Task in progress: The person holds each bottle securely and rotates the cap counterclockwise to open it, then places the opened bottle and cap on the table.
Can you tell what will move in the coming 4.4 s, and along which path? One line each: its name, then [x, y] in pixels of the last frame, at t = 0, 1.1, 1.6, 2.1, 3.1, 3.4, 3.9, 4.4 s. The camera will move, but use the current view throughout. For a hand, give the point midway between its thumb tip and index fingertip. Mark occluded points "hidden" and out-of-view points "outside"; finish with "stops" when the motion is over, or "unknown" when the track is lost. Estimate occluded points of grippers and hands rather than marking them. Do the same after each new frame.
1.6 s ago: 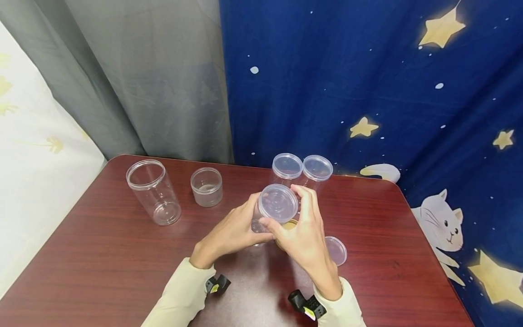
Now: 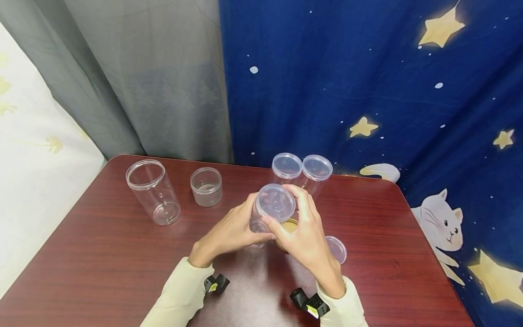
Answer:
clear plastic jar: [266, 223] [263, 227] [263, 229] [263, 230] [262, 240] [262, 240] [260, 236] [258, 231]
translucent plastic lid: [276, 203] [275, 206] [274, 209] [275, 211] [274, 223] [274, 223] [278, 216] [283, 210]
left hand: [266, 216] [265, 222] [266, 224] [266, 226] [268, 234] [267, 234] [265, 234] [262, 229]
right hand: [270, 202] [269, 206] [268, 210] [269, 211] [271, 222] [272, 221] [275, 214] [280, 211]

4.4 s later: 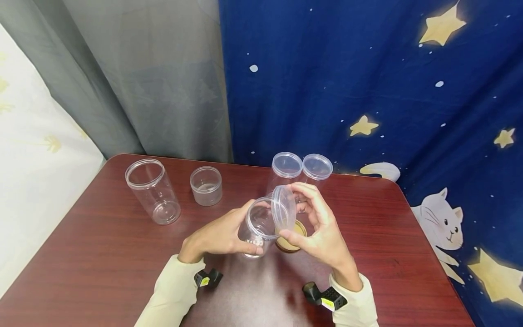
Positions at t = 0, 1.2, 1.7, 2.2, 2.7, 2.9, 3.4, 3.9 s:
clear plastic jar: [258, 231] [214, 213] [208, 217] [201, 217] stops
translucent plastic lid: [284, 210] [305, 209] [322, 214] [332, 215] [337, 217] [339, 217] [343, 217] [345, 217]
left hand: [262, 229] [215, 211] [207, 214] [200, 215] [193, 211] [187, 209] [187, 197] [194, 194]
right hand: [280, 210] [299, 208] [314, 213] [325, 212] [330, 215] [332, 216] [338, 216] [341, 219]

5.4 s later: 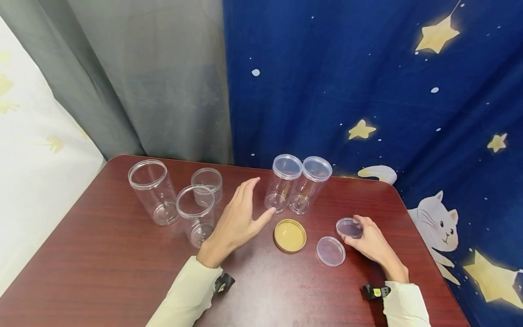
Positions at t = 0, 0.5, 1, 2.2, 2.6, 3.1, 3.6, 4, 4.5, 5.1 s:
clear plastic jar with translucent lid: [282, 184] [282, 184] [282, 184] [283, 183] [281, 183] [282, 185] [276, 194] [275, 202] [275, 208] [277, 209]
left hand: [261, 194] [267, 191] [273, 189] [278, 182] [275, 183] [275, 186] [269, 196] [269, 205] [270, 209] [271, 212]
right hand: [346, 227] [345, 230] [344, 232] [343, 231] [342, 232] [342, 232] [342, 233] [342, 233] [344, 231] [342, 206]

